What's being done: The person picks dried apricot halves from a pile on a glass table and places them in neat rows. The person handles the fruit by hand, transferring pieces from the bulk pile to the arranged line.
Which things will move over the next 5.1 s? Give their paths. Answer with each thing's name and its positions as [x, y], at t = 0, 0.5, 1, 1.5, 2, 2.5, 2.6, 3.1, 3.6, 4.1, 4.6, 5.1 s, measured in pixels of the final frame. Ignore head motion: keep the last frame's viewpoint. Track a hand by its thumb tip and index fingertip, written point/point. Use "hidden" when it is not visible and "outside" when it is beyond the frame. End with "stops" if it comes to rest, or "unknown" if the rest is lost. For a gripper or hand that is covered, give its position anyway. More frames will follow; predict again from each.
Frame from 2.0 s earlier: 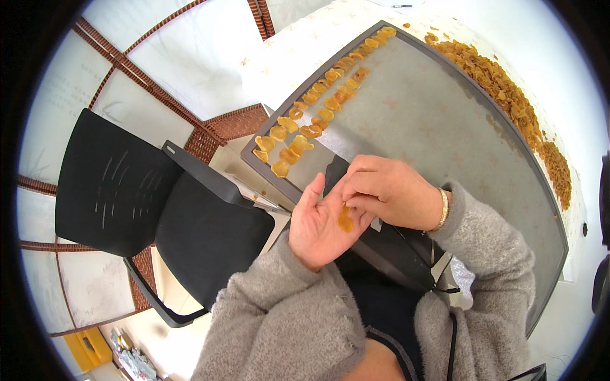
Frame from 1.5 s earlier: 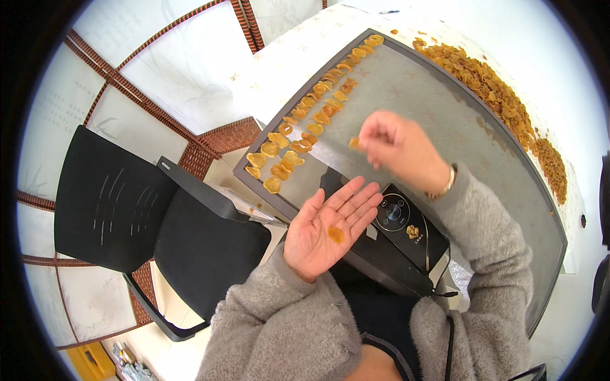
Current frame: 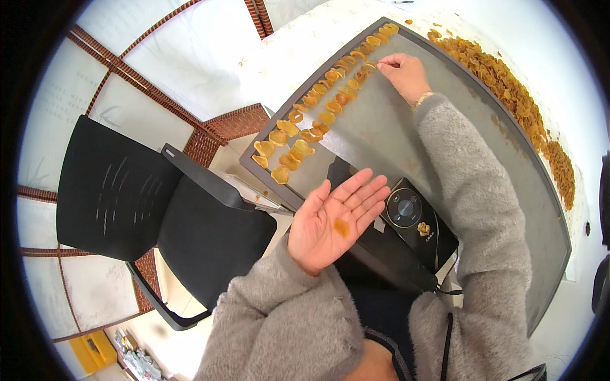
oval orange apricot slice: [341, 228] [344, 229] [352, 223] [365, 194] [370, 204] [387, 85] [389, 60] [374, 62] hidden hidden hidden hidden
left hand: [328, 180]/[370, 171] [322, 182]/[369, 173] [330, 186]/[376, 177] [348, 196]/[361, 190] [360, 210]/[361, 198] [336, 212]/[347, 211] [336, 220]/[346, 223] [332, 226]/[344, 240] [325, 232]/[335, 244] [329, 237]/[337, 249] [333, 241]/[341, 253] [378, 233]/[391, 252]
right hand: [378, 65]/[379, 67] [355, 224]/[343, 222] [361, 215]/[359, 213] [378, 197]/[381, 189] [381, 199]/[381, 196] [394, 88]/[392, 91] [393, 63]/[393, 64] [377, 59]/[378, 60] [388, 54]/[388, 55] [484, 75]/[496, 75] [499, 76]/[499, 79] [500, 92]/[495, 96]

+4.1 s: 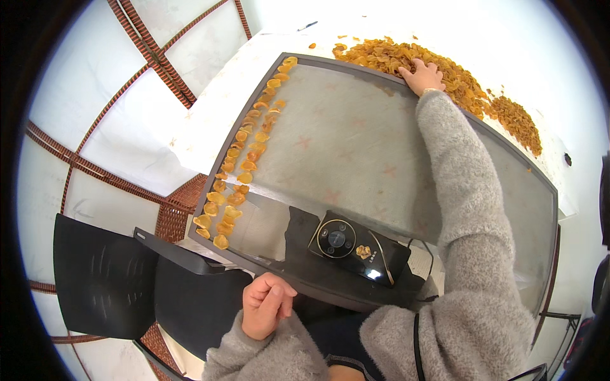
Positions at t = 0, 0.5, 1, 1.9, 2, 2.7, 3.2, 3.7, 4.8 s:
yellow dried apricot slice: hidden hidden hidden [371, 154] [372, 152] [280, 91] [285, 93] [286, 91] [296, 90]
left hand: [276, 284]/[288, 293] [280, 287]/[292, 296] [312, 272]/[331, 286] [357, 156]/[359, 147] [354, 151]/[354, 147] [269, 87]/[264, 91] [275, 89]/[273, 88] [278, 98]/[273, 92] [382, 166]/[386, 158]
right hand: [403, 68]/[417, 62] [420, 61]/[422, 64] [413, 80]/[409, 87] [372, 144]/[358, 149] [372, 144]/[357, 148] [371, 146]/[355, 153] [371, 147]/[356, 154] [372, 144]/[357, 153] [390, 123]/[356, 136]

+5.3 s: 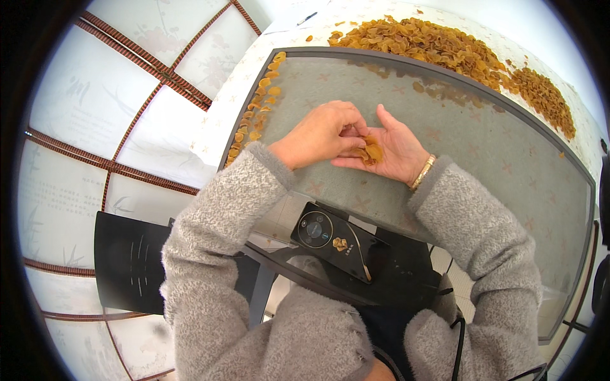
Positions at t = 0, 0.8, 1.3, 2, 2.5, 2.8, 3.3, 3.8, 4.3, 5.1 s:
broad dried apricot slice: [369, 143] [345, 124] [280, 81] [278, 81] [279, 84] [279, 84] [279, 84] [279, 84] hidden hidden
round dried apricot slice: [376, 152] [377, 153] [375, 153] [374, 154] [376, 151] [370, 145] [359, 139] [348, 106] [286, 72] [290, 76]
amber dried apricot slice: hidden [372, 162] [372, 164] [372, 165] [372, 162] [365, 153] [365, 147] stops
thin yellow apricot slice: hidden [361, 155] [360, 157] [360, 157] [361, 154] [358, 147] [357, 142] stops
left hand: [359, 140]/[361, 132] [336, 120]/[340, 116] [275, 78]/[275, 79] [274, 76]/[275, 77] [278, 82]/[283, 74] [312, 123]/[321, 111] [348, 139]/[360, 129] [335, 104]/[334, 102] [280, 73]/[280, 74] [290, 79]/[287, 75]
right hand: [379, 105]/[335, 127] [376, 107]/[336, 135] [373, 110]/[336, 138] [372, 110]/[336, 138] [375, 108]/[337, 135] [378, 105]/[336, 126] [377, 99]/[332, 113] [379, 100]/[333, 116] stops

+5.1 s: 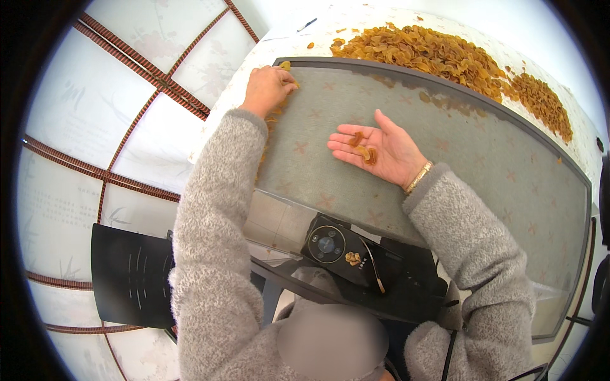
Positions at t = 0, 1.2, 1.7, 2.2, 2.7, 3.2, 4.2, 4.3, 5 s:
amber dried apricot slice: [371, 155] [371, 151] [374, 133] [300, 74] [290, 72] [290, 73] [292, 72] [292, 72] hidden
dark brown apricot slice: [356, 139] hidden hidden [355, 134] [356, 136] [357, 136] [357, 131] [358, 131] [312, 89]
thin yellow apricot slice: [362, 151] hidden hidden [365, 138] stops
left hand: [293, 87]/[289, 83] [359, 154]/[371, 143] [364, 132]/[363, 127] [295, 73]/[292, 77] [284, 70]/[282, 73] [286, 72]/[282, 75] [346, 137]/[363, 124] [347, 137]/[363, 124] [305, 85]/[303, 88]
right hand: [378, 111]/[339, 129] [389, 105]/[339, 120] [388, 105]/[340, 120] [385, 107]/[341, 122] stops

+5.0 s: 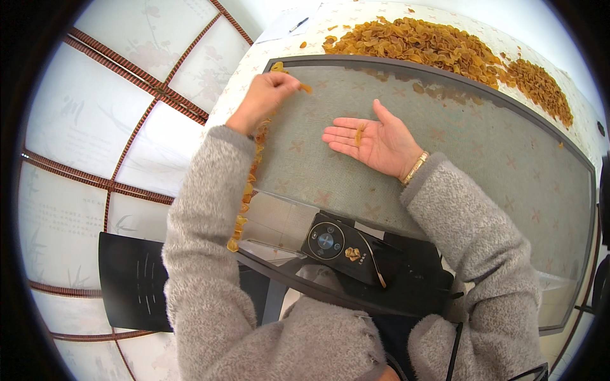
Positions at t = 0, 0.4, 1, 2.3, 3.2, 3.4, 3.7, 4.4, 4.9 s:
dark brown apricot slice: [305, 88] [291, 67] [284, 69] hidden hidden hidden hidden hidden hidden
thin yellow apricot slice: [359, 135] [360, 137] [358, 137] [295, 67] [287, 65] stops
left hand: [298, 84]/[297, 88] [284, 65]/[282, 68] [282, 61]/[277, 64] [289, 65]/[290, 64] [276, 53]/[278, 50] [269, 88]/[271, 80] [258, 254]/[258, 247] [302, 325]/[302, 324] [300, 320]/[302, 320]
right hand: [376, 100]/[335, 122] [375, 101]/[333, 123] [375, 100]/[331, 123] [378, 100]/[333, 124] [376, 100]/[334, 124] [374, 100]/[333, 123] [372, 97]/[334, 118] [454, 48]/[471, 38] [379, 47]/[379, 32]

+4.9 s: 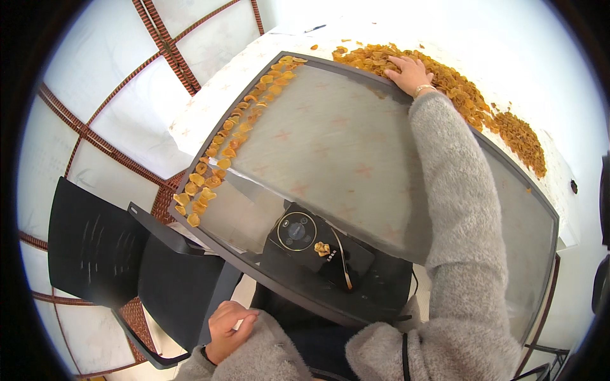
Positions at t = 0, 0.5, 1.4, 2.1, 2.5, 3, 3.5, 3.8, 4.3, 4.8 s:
handful of dried apricot slices: hidden [423, 75] [367, 124] [361, 138] [346, 156] [342, 155] [348, 151] stops
oblong dried apricot slice: hidden hidden [352, 125] [344, 140] [328, 160] [321, 158] [234, 229] [231, 230] [223, 228] [220, 232]
black smartphone: [317, 245] [317, 245] [317, 245] [334, 255] [363, 280] stops
left hand: [252, 314]/[254, 315] [253, 311]/[254, 310] [277, 282]/[277, 276] [307, 262]/[300, 224] [319, 248]/[319, 217] [311, 166]/[310, 163] [226, 228]/[231, 224] [221, 229]/[224, 221] [221, 231]/[221, 224] [214, 233]/[212, 226]
right hand: [389, 70]/[393, 57] [420, 72]/[422, 71] [366, 101]/[362, 108] [356, 114]/[354, 121] [339, 131]/[335, 139] [340, 132]/[332, 139] [347, 129]/[337, 137] stops

